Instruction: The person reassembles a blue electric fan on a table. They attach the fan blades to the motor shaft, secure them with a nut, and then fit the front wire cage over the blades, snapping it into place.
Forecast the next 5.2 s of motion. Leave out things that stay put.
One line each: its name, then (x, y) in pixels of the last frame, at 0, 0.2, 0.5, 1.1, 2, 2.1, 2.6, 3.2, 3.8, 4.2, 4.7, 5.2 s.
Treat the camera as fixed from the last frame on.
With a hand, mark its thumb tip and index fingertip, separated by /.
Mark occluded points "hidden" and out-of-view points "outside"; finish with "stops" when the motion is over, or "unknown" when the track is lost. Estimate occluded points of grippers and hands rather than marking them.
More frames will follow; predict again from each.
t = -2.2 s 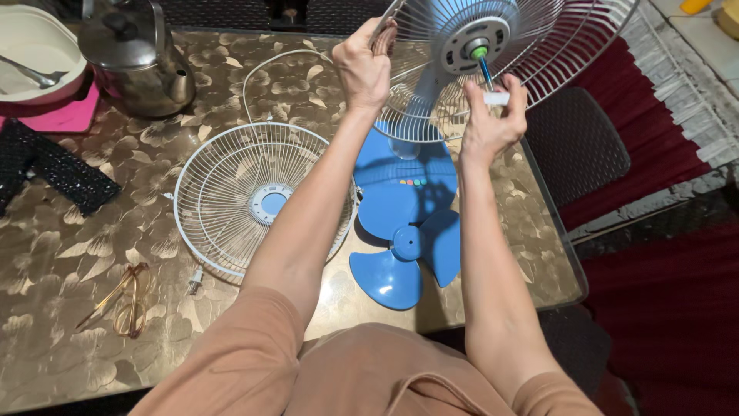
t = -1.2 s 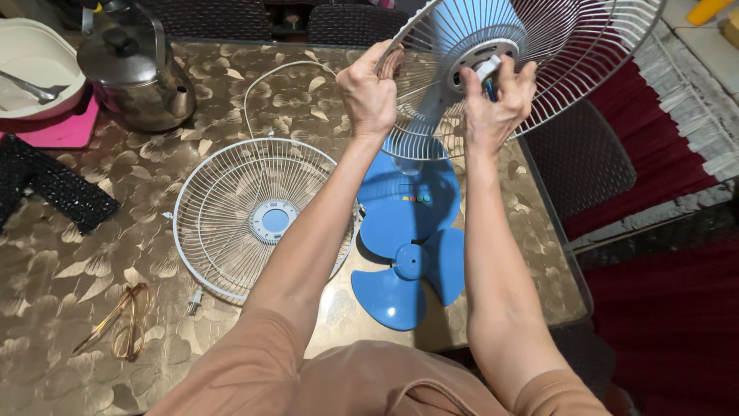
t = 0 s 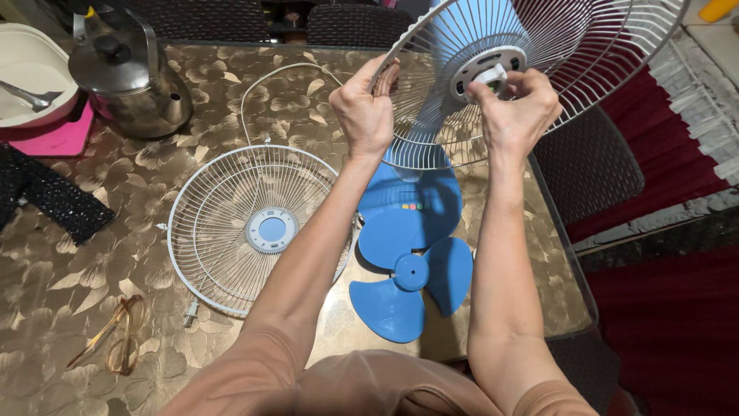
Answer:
right hand: (475, 83)/(505, 80) (482, 73)/(503, 85) (477, 88)/(506, 93) (476, 81)/(512, 67) (496, 77)/(488, 98) (498, 75)/(489, 98) (492, 85)/(495, 101) (486, 78)/(485, 86) (474, 79)/(497, 77) (473, 92)/(509, 70) (502, 65)/(509, 81) (475, 88)/(495, 106)

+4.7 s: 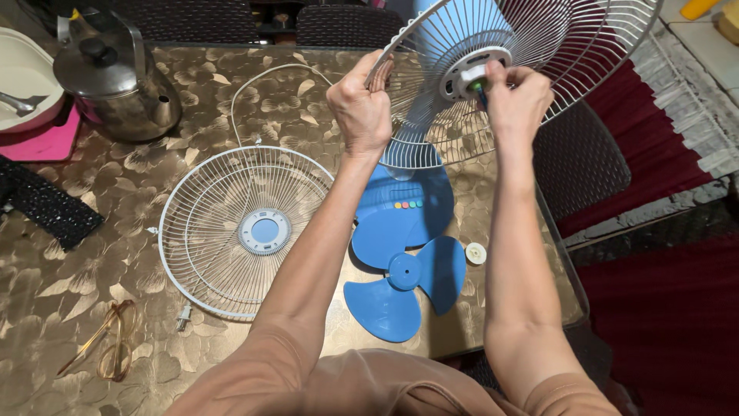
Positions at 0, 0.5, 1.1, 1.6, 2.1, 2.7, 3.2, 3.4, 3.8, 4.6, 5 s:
right hand: (491, 62)/(498, 77) (465, 85)/(485, 102) (464, 90)/(488, 89) (460, 85)/(503, 75) (489, 75)/(480, 97) (482, 75)/(474, 91) (463, 72)/(486, 80) (485, 65)/(472, 86) (454, 90)/(499, 70) (466, 86)/(493, 100) (497, 82)/(465, 96)

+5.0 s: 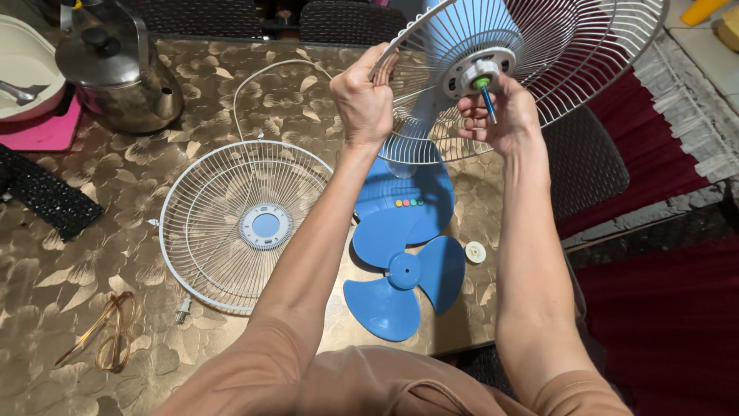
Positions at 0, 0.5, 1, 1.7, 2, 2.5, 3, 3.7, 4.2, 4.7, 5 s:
right hand: (502, 75)/(470, 89) (493, 62)/(488, 92) (461, 82)/(513, 65) (464, 83)/(508, 80) (478, 70)/(490, 105) (466, 77)/(508, 89) (465, 68)/(507, 78) (501, 61)/(476, 85) stops

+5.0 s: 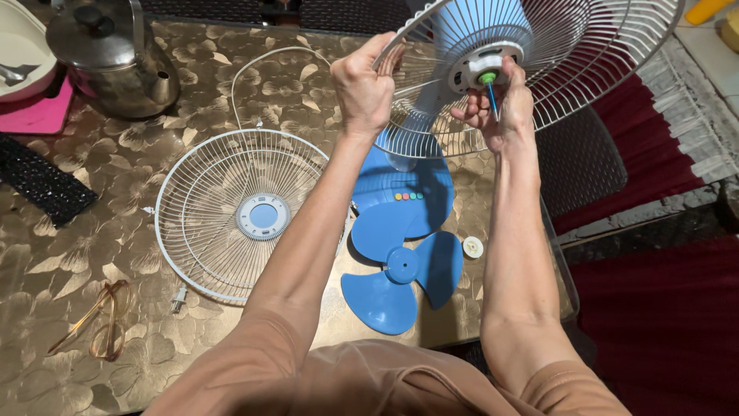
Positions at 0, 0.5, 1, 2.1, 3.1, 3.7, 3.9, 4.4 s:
blue three-blade fan propeller: (402, 266) (402, 266) (402, 266) (435, 269) (447, 272) (495, 264) (507, 262) (503, 224)
white rear wire fan cage: (485, 67) (480, 61) (470, 104) stops
left hand: (396, 45)/(400, 32) (385, 53)/(386, 45) (360, 109)/(341, 92) (428, 279)/(423, 247) (444, 268)/(438, 227) (489, 256)/(482, 215) (499, 269)/(503, 225) (455, 182)/(460, 171)
right hand: (512, 59)/(477, 83) (504, 70)/(479, 93) (501, 120)/(480, 130) (447, 235)/(441, 228) (502, 225)/(504, 209) (487, 213)/(479, 231) (509, 214)/(492, 222) (521, 193)/(516, 201)

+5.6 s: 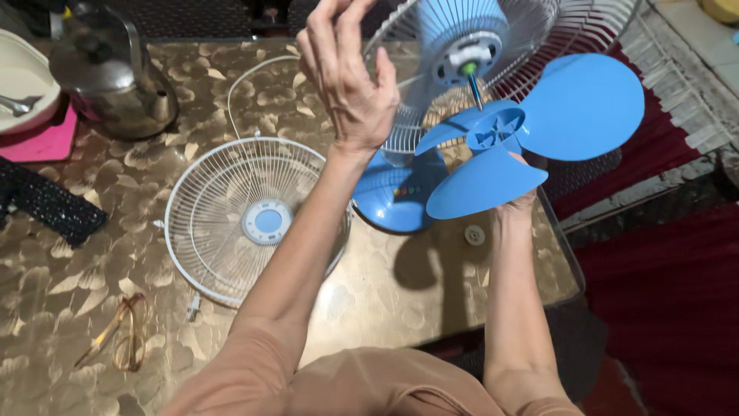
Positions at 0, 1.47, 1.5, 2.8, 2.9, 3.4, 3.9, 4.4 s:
blue three-blade fan propeller: (497, 129) (487, 115) (486, 116) (486, 116) (485, 114) (482, 121) (484, 109) (477, 108)
white rear wire fan cage: (468, 57) (468, 57) (468, 57) (468, 57) (468, 57) (462, 49) (449, 38) (449, 38)
left hand: (378, 48)/(363, 1) (461, 72)/(462, 74) (464, 71)/(462, 78) (397, 64)/(405, 44) (376, 53)/(381, 21) (365, 60)/(375, 27) (366, 52)/(362, 11) (427, 99)/(426, 98)
right hand: (534, 168)/(499, 168) (476, 143)/(506, 118) (475, 143)/(507, 118) (475, 139)/(509, 114) (476, 137)/(511, 112) (449, 130)/(521, 106) (456, 126)/(505, 99) (470, 141)/(525, 105)

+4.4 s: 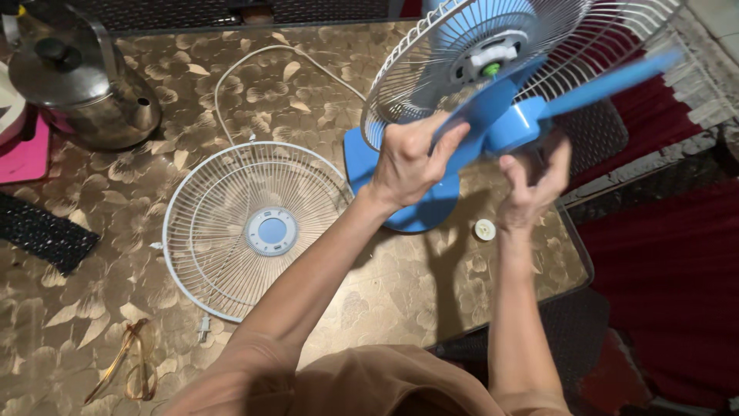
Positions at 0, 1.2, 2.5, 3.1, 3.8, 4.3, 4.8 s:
blue three-blade fan propeller: (512, 125) (513, 127) (512, 94) (514, 89) (509, 87) (495, 87) (461, 120)
white rear wire fan cage: (490, 57) (492, 53) (508, 44) (514, 40) (508, 46) (482, 78) (441, 162)
left hand: (460, 122)/(456, 120) (396, 77)/(434, 8) (405, 74)/(441, 12) (412, 86)/(445, 22) (399, 78)/(427, 18) (374, 67)/(375, 62) (407, 133)/(407, 133)
right hand: (498, 156)/(559, 115) (504, 126)/(546, 110) (509, 87)/(535, 98) (516, 78)/(533, 99) (504, 75)/(512, 82) (504, 78)/(494, 83) (545, 95)/(526, 120)

